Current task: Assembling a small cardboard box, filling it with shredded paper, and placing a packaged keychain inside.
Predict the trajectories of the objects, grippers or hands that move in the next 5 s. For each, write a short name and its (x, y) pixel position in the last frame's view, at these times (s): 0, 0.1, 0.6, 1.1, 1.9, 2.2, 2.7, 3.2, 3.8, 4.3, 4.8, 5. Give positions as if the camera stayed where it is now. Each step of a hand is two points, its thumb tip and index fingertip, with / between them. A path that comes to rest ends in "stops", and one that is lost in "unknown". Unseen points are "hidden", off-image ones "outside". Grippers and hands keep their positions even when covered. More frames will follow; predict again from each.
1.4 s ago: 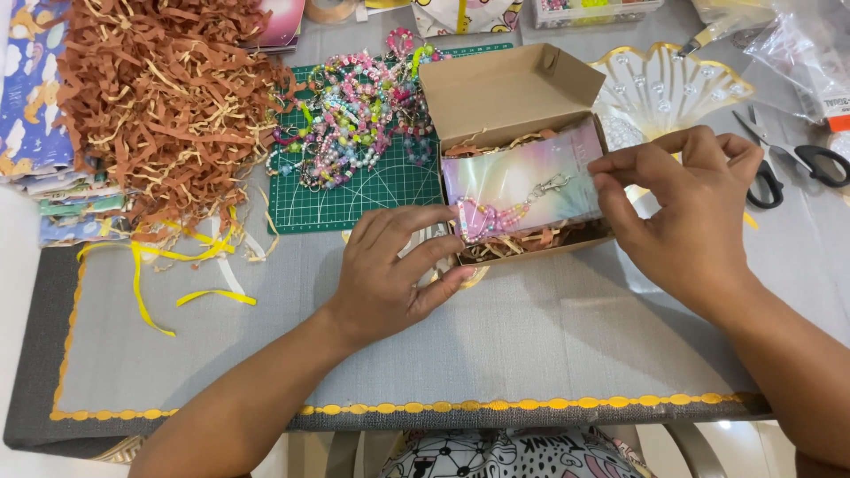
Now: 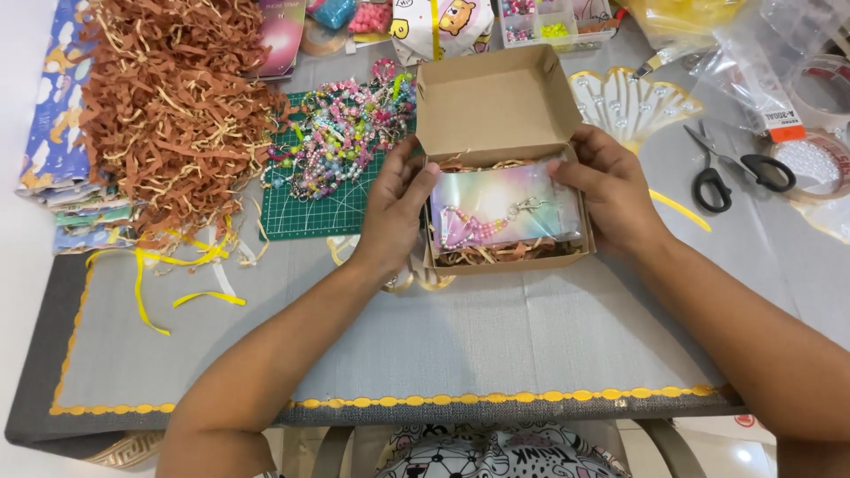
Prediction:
brown cardboard box: (505, 166) (503, 161) (511, 167) (513, 170) (516, 198) (515, 204) (518, 219) (510, 222) (510, 175) (502, 178) (488, 186) (488, 186)
left hand: (433, 167)/(422, 131) (429, 169)/(421, 129) (433, 178)/(422, 143) (413, 169)/(422, 154) (419, 187)/(426, 161) (423, 185)/(430, 161) (417, 194)/(435, 169) (401, 203)/(436, 163) (475, 236)/(449, 157) (468, 229)/(440, 150) (449, 226)/(432, 147) (449, 228)/(433, 149)
right hand: (548, 170)/(547, 132) (553, 172)/(555, 135) (561, 165)/(575, 130) (574, 161)/(582, 142) (581, 171)/(570, 151) (559, 171)/(565, 155) (594, 201)/(552, 163) (629, 290)/(549, 163) (582, 227)/(559, 118) (575, 225)/(557, 123) (560, 227)/(536, 144) (555, 229)/(531, 145)

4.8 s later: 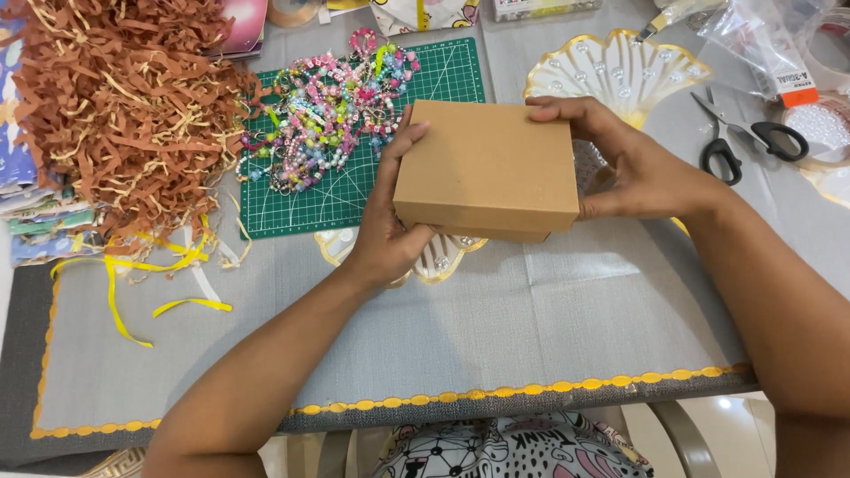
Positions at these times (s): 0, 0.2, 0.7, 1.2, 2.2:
brown cardboard box: (487, 169) (488, 168) (485, 170) (484, 166) (518, 145)
left hand: (446, 213)/(425, 127) (447, 216)/(425, 130) (447, 210)/(422, 131) (465, 213)/(422, 131) (453, 206)/(420, 128)
right hand: (565, 209)/(537, 118) (561, 212)/(532, 120) (566, 217)/(541, 132) (561, 210)/(544, 140) (554, 198)/(525, 141)

